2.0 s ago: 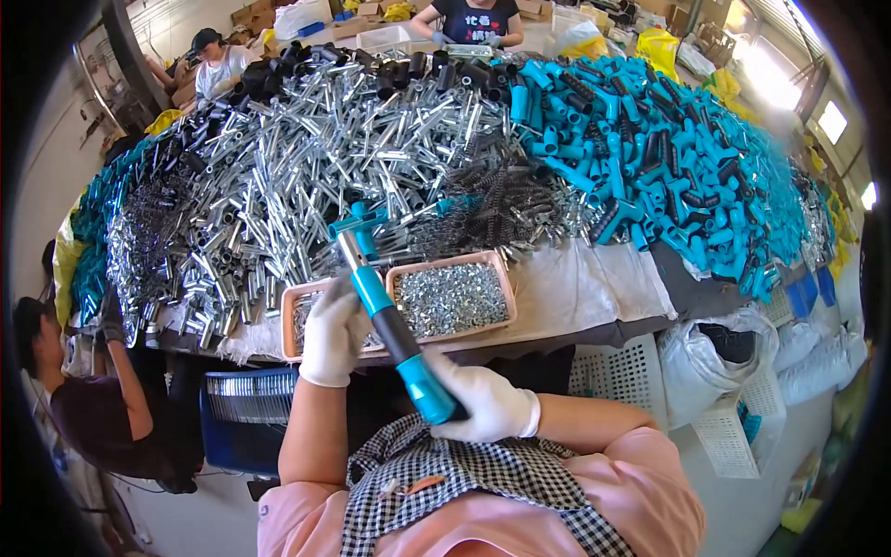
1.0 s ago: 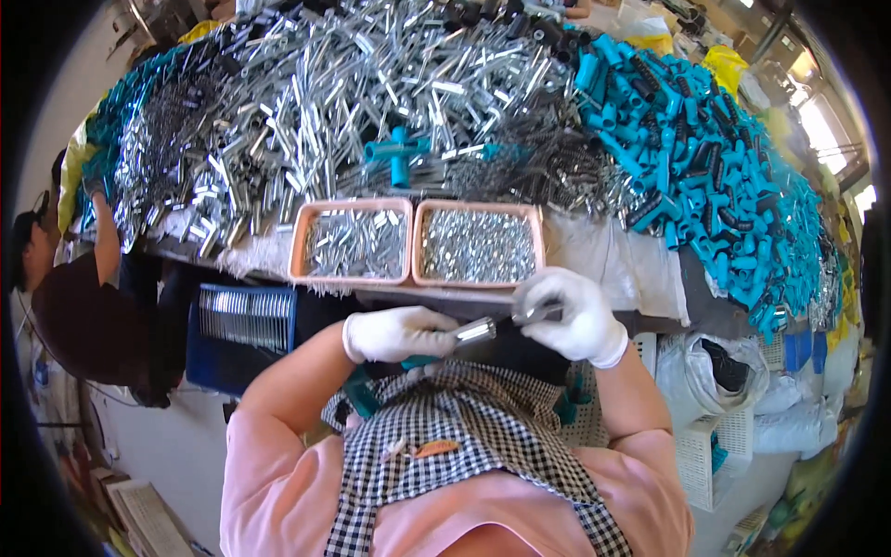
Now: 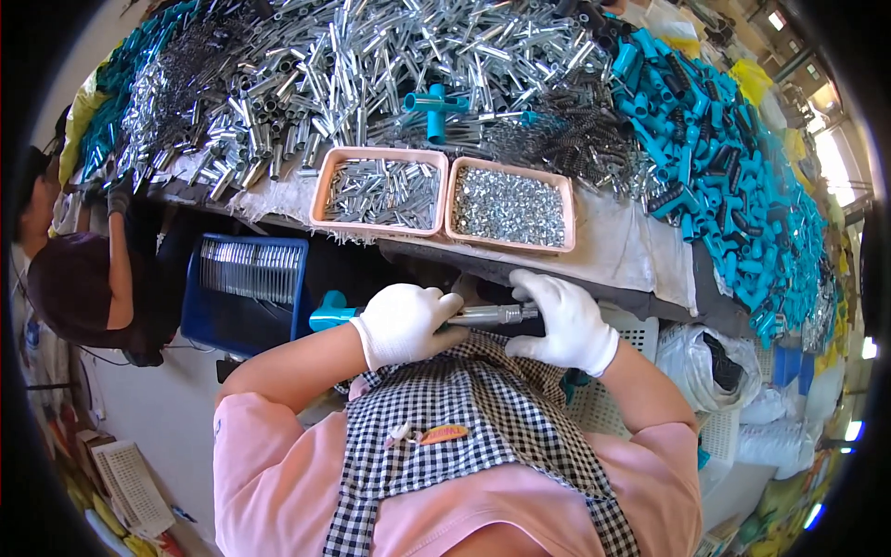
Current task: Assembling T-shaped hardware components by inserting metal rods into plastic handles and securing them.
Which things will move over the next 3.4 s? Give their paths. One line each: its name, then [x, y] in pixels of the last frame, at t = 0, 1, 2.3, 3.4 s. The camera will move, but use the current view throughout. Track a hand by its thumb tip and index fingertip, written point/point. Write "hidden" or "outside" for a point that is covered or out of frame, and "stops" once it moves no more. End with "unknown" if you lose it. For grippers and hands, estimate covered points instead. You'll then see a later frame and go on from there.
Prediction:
teal and black T-handle assembly: [397, 319] [397, 316] [490, 296] hidden
left hand: [462, 337]/[448, 312] [463, 335]/[446, 314] [487, 286]/[498, 288] [446, 328]/[452, 333]
right hand: [506, 340]/[517, 295] [501, 335]/[508, 303] [495, 305]/[491, 308] [434, 273]/[432, 273]

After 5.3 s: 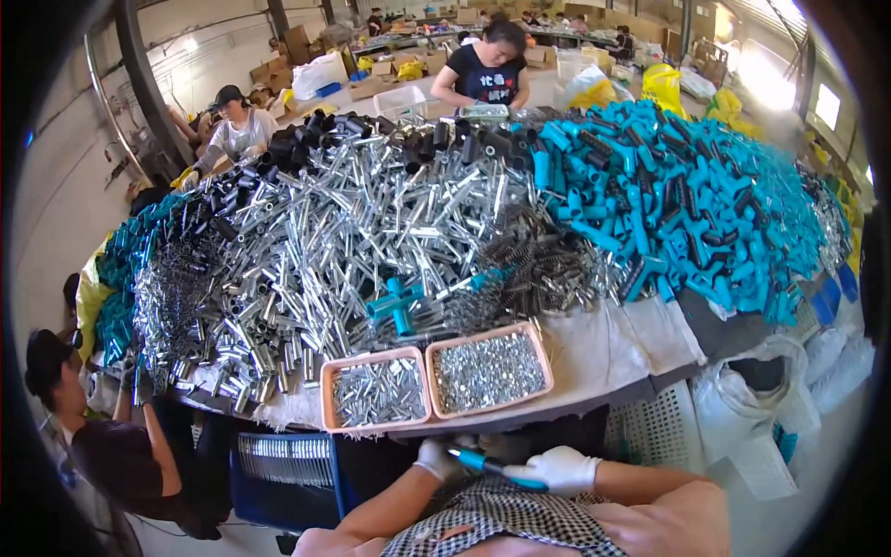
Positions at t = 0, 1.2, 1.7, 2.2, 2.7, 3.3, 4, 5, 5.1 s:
teal and black T-handle assembly: [494, 468] [625, 474] hidden hidden hidden hidden hidden hidden hidden
wide silver metal tube: hidden hidden hidden hidden [300, 310] [397, 391] [494, 432] [506, 383] [503, 376]
left hand: [441, 425]/[456, 425] [494, 427]/[492, 412] [466, 405]/[458, 388] [280, 320]/[261, 308] [301, 319]/[297, 309] [380, 387]/[381, 378] [496, 433]/[491, 418] [355, 335]/[342, 335] [353, 336]/[342, 331]
right hand: [534, 483]/[504, 471] [636, 458]/[638, 450] [558, 402]/[566, 366] [474, 412]/[473, 403] [465, 394]/[458, 376] [442, 257]/[450, 258] [488, 451]/[480, 410] [529, 405]/[516, 380] [524, 404]/[516, 380]

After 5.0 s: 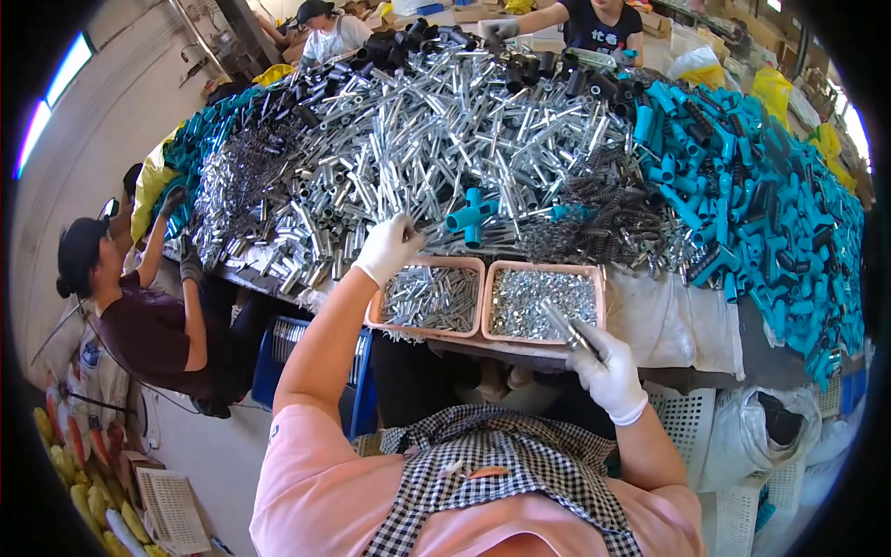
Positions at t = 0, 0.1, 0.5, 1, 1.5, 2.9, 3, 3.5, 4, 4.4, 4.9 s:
wide silver metal tube: [560, 322] [558, 314] [511, 364] [499, 388] [489, 386] [481, 369] [480, 376] [510, 383] stops
slim silver metal rod: [588, 347] [583, 339] [547, 371] hidden hidden [515, 383] [514, 388] [543, 395] [539, 393] [539, 393] [532, 396]
small dark coil spring: [411, 231] [407, 233] [466, 352] [474, 384] hidden hidden hidden hidden hidden hidden hidden
needle rod with cylindrical metal head: hidden hidden hidden hidden hidden [365, 346] [384, 348] [457, 360] [464, 368] [464, 366] [477, 376]
left hand: [421, 237]/[408, 235] [419, 237]/[409, 230] [475, 369]/[482, 346] [483, 402]/[480, 384] [476, 408]/[467, 387] [347, 337]/[348, 339] [368, 334]/[371, 335] [446, 353]/[450, 347] [446, 354]/[456, 357] [443, 351]/[455, 354] [463, 370]/[477, 370]
right hand: [574, 352]/[570, 323] [570, 349]/[570, 323] [537, 378]/[537, 357] [509, 396]/[489, 356] [484, 397]/[468, 358] [493, 393]/[501, 368] [496, 396]/[502, 372] [523, 404]/[530, 381] [523, 405]/[525, 390] [522, 405]/[523, 390] [521, 405]/[517, 398]

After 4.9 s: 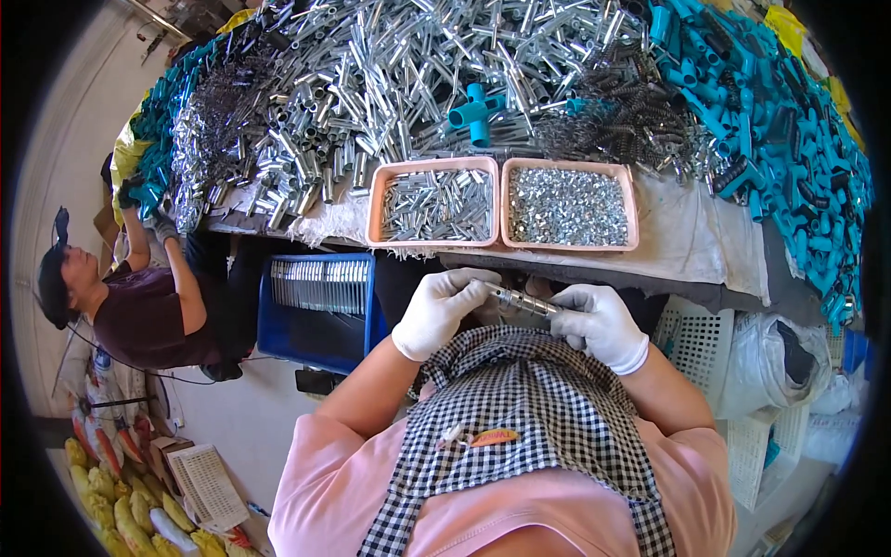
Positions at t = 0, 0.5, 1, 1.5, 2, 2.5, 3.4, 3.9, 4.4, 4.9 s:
wide silver metal tube: [533, 304] [532, 302] [560, 268] [580, 273] [562, 301] hidden hidden hidden hidden hidden
slim silver metal rod: [562, 312] [561, 312] [591, 284] [611, 291] [596, 308] hidden hidden hidden hidden hidden
needle rod with cylindrical metal head: [498, 292] [503, 288] [534, 254] [557, 258] [536, 294] hidden hidden hidden hidden hidden
slotted teal plastic sleeve: [476, 110] [476, 110] [476, 110] [489, 132] [482, 271] [527, 319] [539, 272] [552, 295] [553, 314] [580, 292]
left hand: [483, 286]/[497, 285] [481, 276]/[498, 271] [522, 164]/[518, 131] [480, 132]/[468, 83] [465, 295]/[468, 254] [511, 339]/[521, 305] [420, 174]/[423, 170] [524, 298]/[522, 290] [543, 333]/[530, 299] [561, 304]/[576, 261]
right hand: [551, 323]/[545, 315] [543, 326]/[540, 283] [563, 296]/[566, 268] [582, 301]/[584, 272] [573, 323]/[574, 295] [527, 348]/[527, 302] [546, 304]/[542, 266] [535, 319]/[548, 285] [548, 337]/[557, 311] [588, 322]/[586, 270]

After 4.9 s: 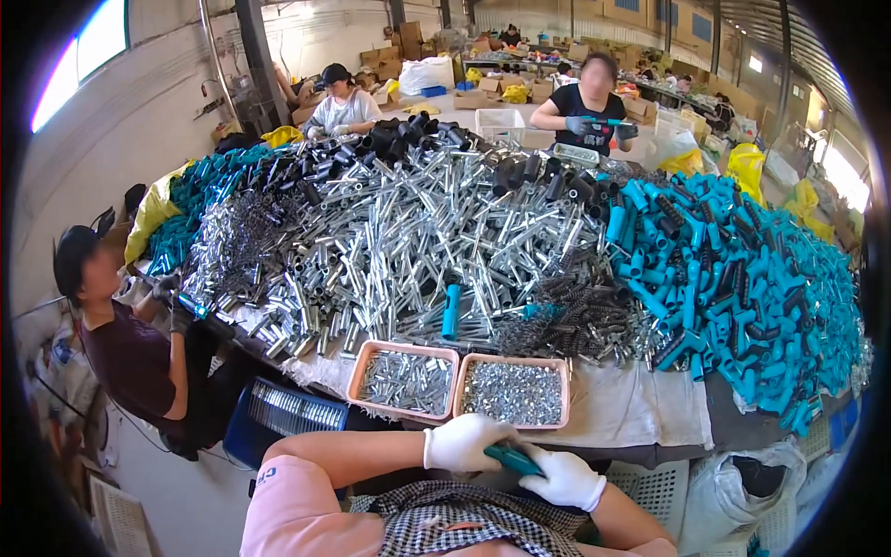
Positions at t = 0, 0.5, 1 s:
slotted teal plastic sleeve: [514, 460] [527, 439] [521, 445]
left hand: [496, 467]/[514, 436] [491, 398]/[484, 397] [499, 425]/[495, 417]
right hand: [519, 482]/[521, 443] [540, 476]/[546, 444] [525, 472]/[535, 441]

